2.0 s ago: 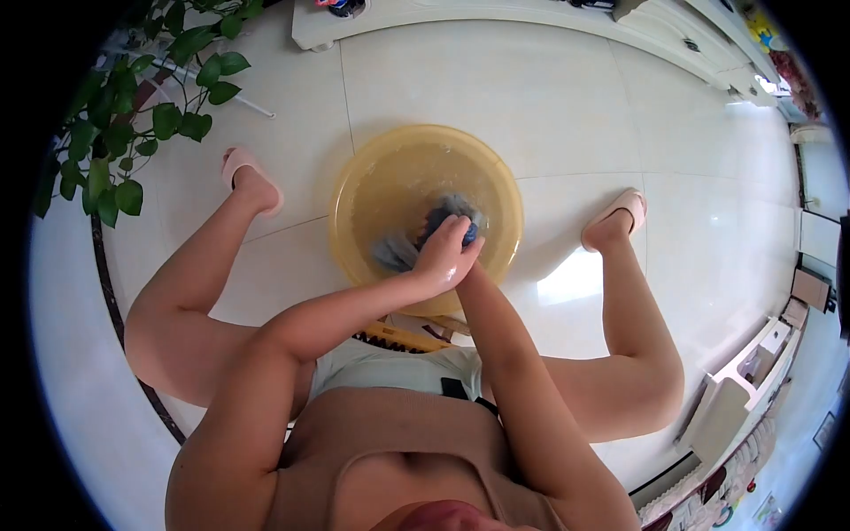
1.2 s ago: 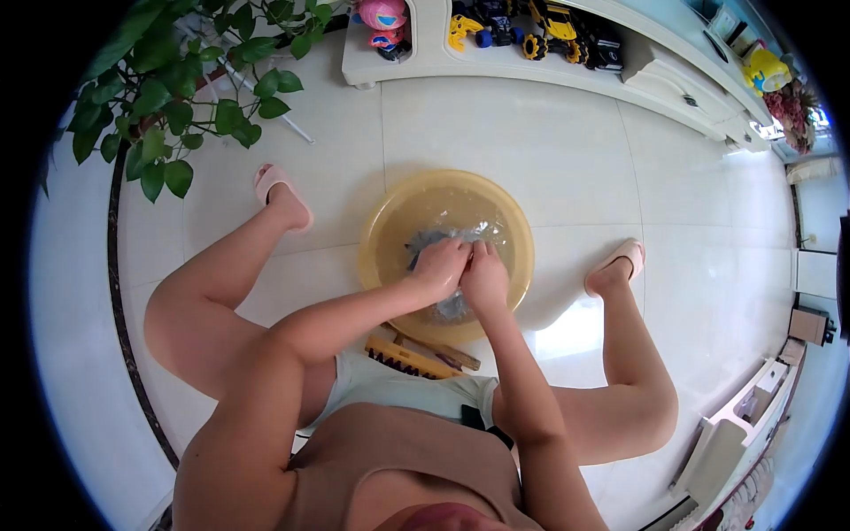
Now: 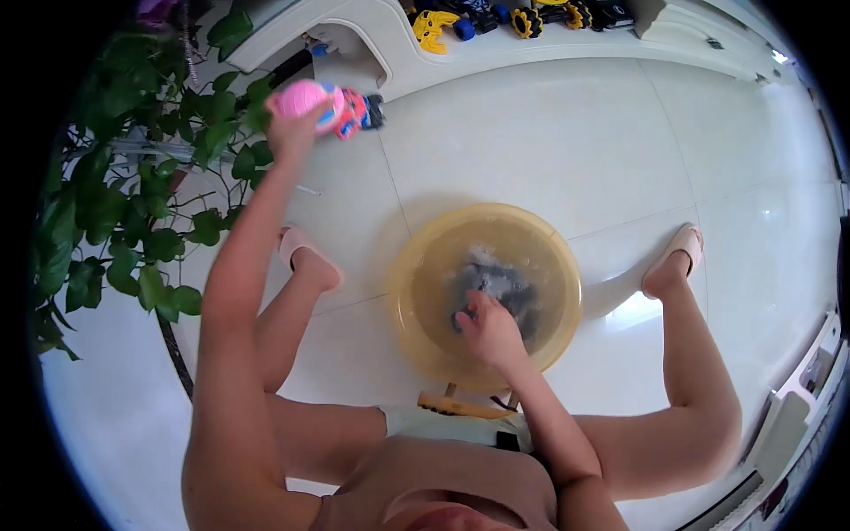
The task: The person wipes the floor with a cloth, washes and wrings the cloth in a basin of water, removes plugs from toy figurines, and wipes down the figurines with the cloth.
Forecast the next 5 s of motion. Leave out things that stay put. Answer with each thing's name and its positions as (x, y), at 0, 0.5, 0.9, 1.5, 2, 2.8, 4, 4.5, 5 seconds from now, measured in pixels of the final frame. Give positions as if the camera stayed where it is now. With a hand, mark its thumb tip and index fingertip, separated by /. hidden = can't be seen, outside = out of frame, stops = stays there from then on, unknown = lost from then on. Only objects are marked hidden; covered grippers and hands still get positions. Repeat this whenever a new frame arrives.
pink Spider-Man figurine: (325, 109) (445, 285) (424, 468) (457, 340) (425, 296) (447, 359) (463, 366) (469, 374) (460, 388)
black round plug: hidden (502, 241) (443, 438) hidden hidden hidden (605, 389) (603, 385) (604, 399)
left hand: (333, 100)/(283, 96) (368, 286)/(410, 271) (342, 416)/(418, 378) (309, 255)/(360, 162) (296, 309)/(277, 142) (337, 450)/(304, 188) (265, 270)/(332, 187) (259, 276)/(337, 192) (247, 273)/(320, 187)
right hand: (461, 317)/(473, 296) (513, 313)/(519, 291) (538, 414)/(547, 378) (600, 364)/(548, 335) (587, 331)/(531, 274) (524, 407)/(623, 338) (626, 404)/(608, 325) (632, 387)/(620, 335) (608, 411)/(602, 391)

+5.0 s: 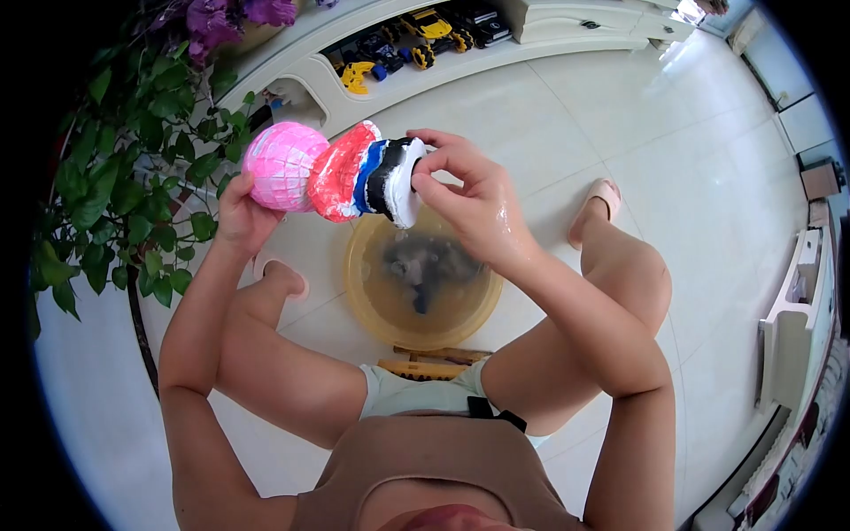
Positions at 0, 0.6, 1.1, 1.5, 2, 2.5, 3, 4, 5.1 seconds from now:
pink Spider-Man figurine: (331, 173) (329, 174) (325, 178) (327, 181) (329, 182) (325, 195) (321, 190) (322, 212) (305, 171)
black round plug: (416, 175) (421, 179) (422, 190) hidden hidden hidden hidden hidden (443, 181)
left hand: (245, 172)/(283, 147) (232, 187)/(272, 151) (231, 201)/(261, 152) (243, 211)/(255, 150) (252, 209)/(259, 139) (257, 228)/(248, 133) (246, 224)/(250, 142) (268, 261)/(247, 152) (222, 216)/(253, 168)
right hand: (419, 178)/(417, 176) (427, 171)/(421, 185) (430, 172)/(415, 175) (435, 174)/(417, 181) (431, 174)/(415, 182) (425, 191)/(415, 197) (421, 186)/(409, 188) (424, 195)/(412, 201) (448, 173)/(439, 175)

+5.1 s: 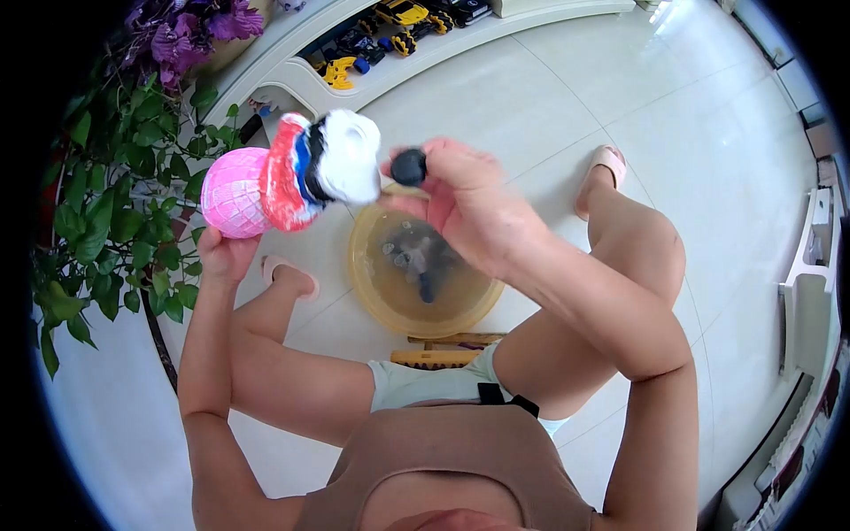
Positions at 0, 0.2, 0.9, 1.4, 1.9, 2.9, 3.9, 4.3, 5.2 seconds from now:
pink Spider-Man figurine: (288, 175) (282, 187) (286, 212) (288, 209) (290, 207) (289, 219) (288, 234) (274, 218) (313, 185)
black round plug: (409, 166) (405, 163) (384, 191) (368, 181) (352, 190) (354, 210) hidden hidden hidden
left hand: (211, 231)/(238, 180) (200, 233)/(233, 179) (200, 222)/(253, 186) (206, 219)/(253, 184) (208, 222)/(255, 185) (210, 237)/(253, 198) (210, 255)/(234, 198) (247, 278)/(203, 183) (270, 191)/(276, 167)
right hand: (414, 157)/(404, 160) (415, 151)/(405, 161) (396, 178)/(394, 194) (365, 199)/(377, 189) (363, 211)/(366, 193) (356, 194)/(363, 166) (368, 241)/(345, 209) (371, 164)/(355, 181) (358, 202)/(391, 100)

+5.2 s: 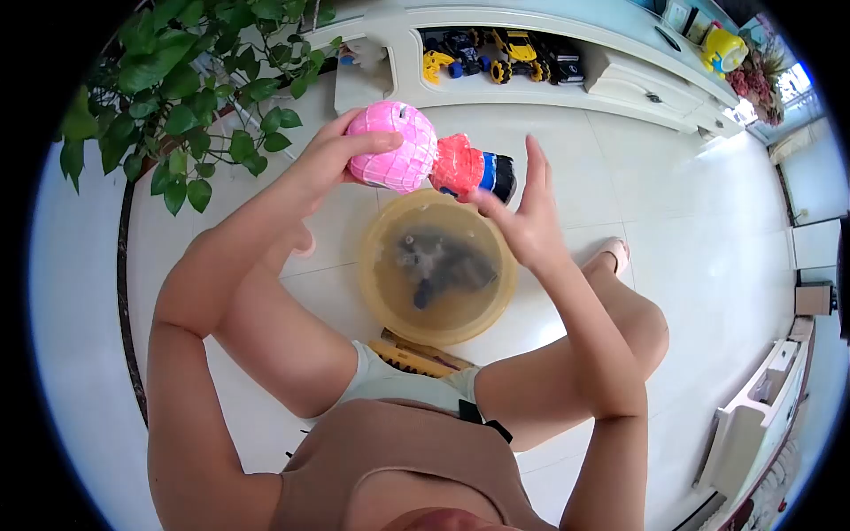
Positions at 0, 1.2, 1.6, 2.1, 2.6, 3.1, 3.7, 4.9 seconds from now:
pink Spider-Man figurine: (428, 157) (489, 182) (505, 189) (448, 199) (473, 207) (376, 136) (422, 105) (540, 149)
left hand: (397, 137)/(392, 119) (394, 100)/(396, 129) (431, 220)/(432, 172) (453, 256)/(443, 151) (462, 267)/(457, 161) (359, 126)/(341, 95) (379, 42)/(397, 57) (409, 183)/(412, 162)
right hand: (466, 194)/(531, 131) (529, 143)/(515, 127) (542, 153)/(526, 138) (448, 274)/(482, 167) (478, 273)/(522, 198) (396, 202)/(435, 132) (392, 125)/(457, 23) (536, 149)/(555, 125)

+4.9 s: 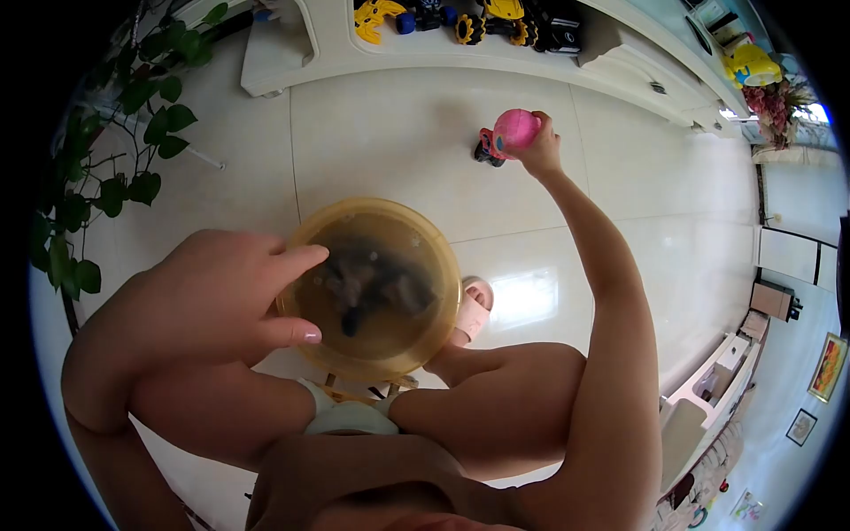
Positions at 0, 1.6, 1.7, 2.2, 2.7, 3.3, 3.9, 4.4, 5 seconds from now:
white Doraemon astronaut figurine: hidden hidden hidden hidden (278, 90) (351, 129) stops

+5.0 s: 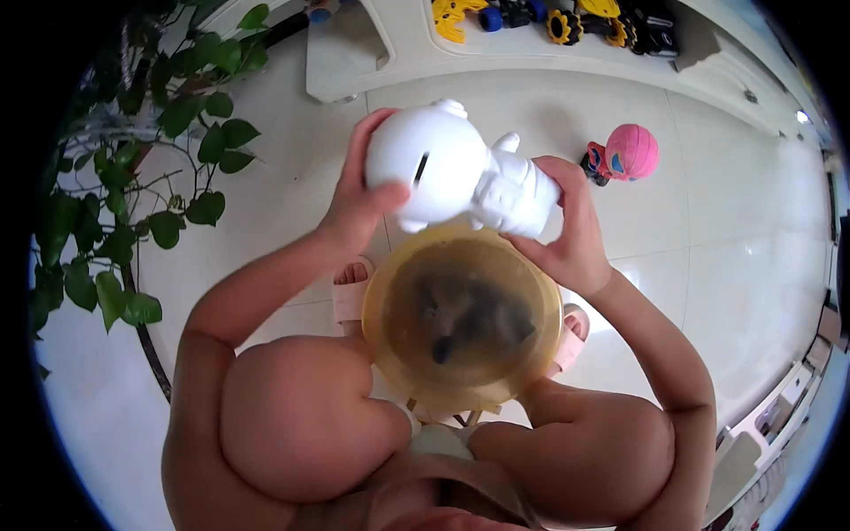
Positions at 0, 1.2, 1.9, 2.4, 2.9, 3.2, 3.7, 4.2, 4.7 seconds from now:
white Doraemon astronaut figurine: (458, 173) (455, 168) (572, 132) (499, 156) (480, 127) (479, 170) (482, 168) (538, 125) (523, 119)
left hand: (409, 174)/(398, 119) (429, 159)/(438, 146) (417, 156)/(423, 142) (471, 219)/(465, 143) (473, 189)/(438, 88) (452, 181)/(449, 122) (459, 184)/(462, 124) (378, 90)/(337, 52) (433, 91)/(390, 60)
right hand: (514, 230)/(539, 162) (501, 254)/(493, 126) (579, 134)/(631, 109) (508, 160)/(541, 119) (461, 213)/(527, 80) (474, 255)/(526, 110) (475, 228)/(518, 118) (534, 128)/(571, 100) (514, 146)/(545, 114)

